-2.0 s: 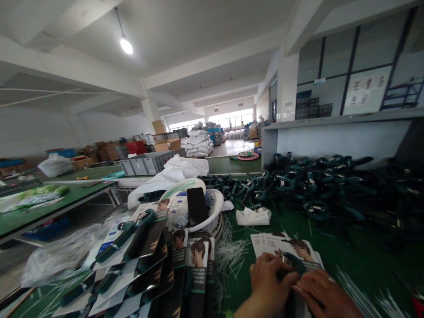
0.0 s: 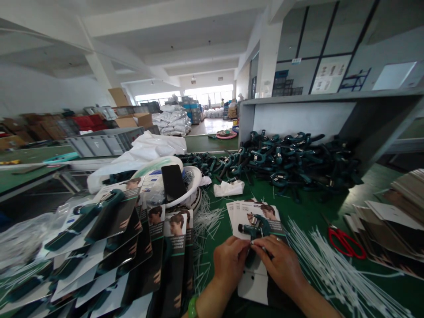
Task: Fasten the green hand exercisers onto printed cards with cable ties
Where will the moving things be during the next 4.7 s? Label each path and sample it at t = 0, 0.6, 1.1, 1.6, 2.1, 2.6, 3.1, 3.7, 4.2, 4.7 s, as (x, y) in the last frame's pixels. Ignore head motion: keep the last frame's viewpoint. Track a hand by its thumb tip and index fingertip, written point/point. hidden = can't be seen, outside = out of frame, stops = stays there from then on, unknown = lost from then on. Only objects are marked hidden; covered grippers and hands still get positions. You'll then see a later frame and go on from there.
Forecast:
green hand exerciser: (256, 231) (255, 231) (255, 230) (259, 225) (260, 231) (259, 232) (260, 232) (259, 229) (260, 228) (104, 213)
printed backing card: (265, 262) (264, 261) (265, 261) (266, 263) (264, 258) (268, 259) (273, 261) (269, 260) (270, 258) (109, 226)
red-handled scissors: (342, 238) (342, 238) (342, 238) (342, 238) (342, 238) (342, 238) (330, 236) (291, 251) (275, 242) (290, 262)
white cable tie: (252, 245) (251, 245) (253, 247) (252, 241) (250, 247) (246, 246) hidden hidden hidden (67, 236)
left hand: (245, 245)/(251, 246) (246, 245)/(252, 246) (251, 249)/(254, 251) (244, 253)/(248, 243) (246, 247)/(242, 240) (245, 249)/(240, 246) (258, 246)/(258, 246) (251, 236)/(252, 243) (256, 241)/(258, 245) (234, 228)/(228, 222)
right hand: (255, 245)/(252, 246) (255, 245)/(252, 247) (257, 248)/(253, 248) (261, 232)/(257, 237) (257, 261)/(257, 269) (302, 234)/(298, 235) (326, 238)/(317, 228) (300, 257)/(282, 244) (284, 248)/(271, 236) (293, 272)/(280, 260)

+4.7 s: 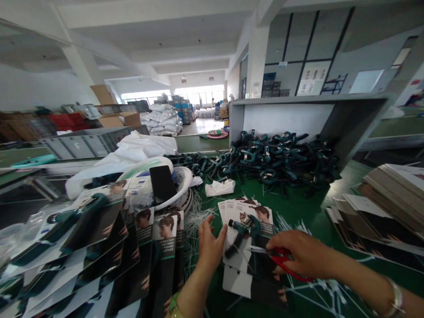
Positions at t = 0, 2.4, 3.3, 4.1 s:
red-handled scissors: (276, 255) hidden (331, 228) (331, 228)
printed backing card: hidden (253, 256) (252, 252) (242, 249)
left hand: (224, 227)/(219, 221) (219, 247)/(210, 228) (238, 234)/(229, 228) (234, 236)/(227, 228)
right hand: (280, 264)/(268, 254) (305, 214)/(305, 225) (272, 214)/(268, 217) (260, 246)/(259, 253)

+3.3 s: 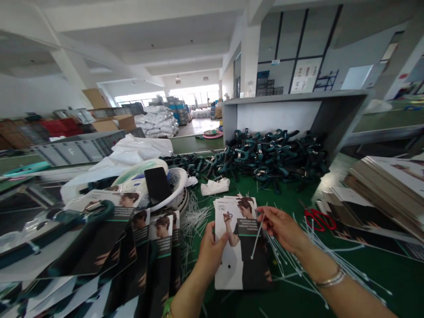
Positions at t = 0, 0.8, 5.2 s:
printed backing card: (242, 244) (234, 242) (248, 245)
white cable tie: (257, 238) hidden (244, 216)
left hand: (230, 229)/(222, 223) (226, 230)/(220, 224) (227, 237)/(234, 236)
right hand: (261, 208)/(258, 211) (251, 238)/(250, 245) unknown

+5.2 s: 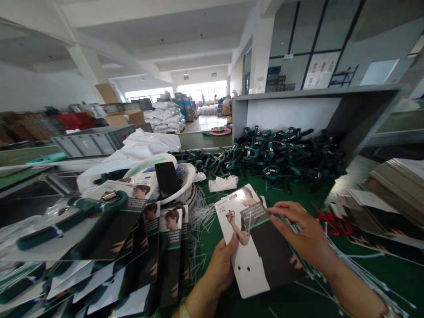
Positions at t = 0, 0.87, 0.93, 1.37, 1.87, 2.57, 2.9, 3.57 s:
printed backing card: (260, 245) (252, 244) (251, 244) (242, 228) (244, 229) stops
white cable tie: (255, 215) (251, 232) (250, 232) (242, 230) (244, 219) (244, 223) (244, 223) (247, 224)
white cable tie: hidden hidden hidden hidden hidden (260, 248) (260, 249) (257, 233)
left hand: (237, 234)/(244, 234) (244, 240)/(246, 243) (243, 239)/(246, 241) (233, 219)/(226, 210) (232, 241)/(227, 224) (232, 235)/(224, 218) (233, 234)/(224, 218) (238, 241)/(236, 234)

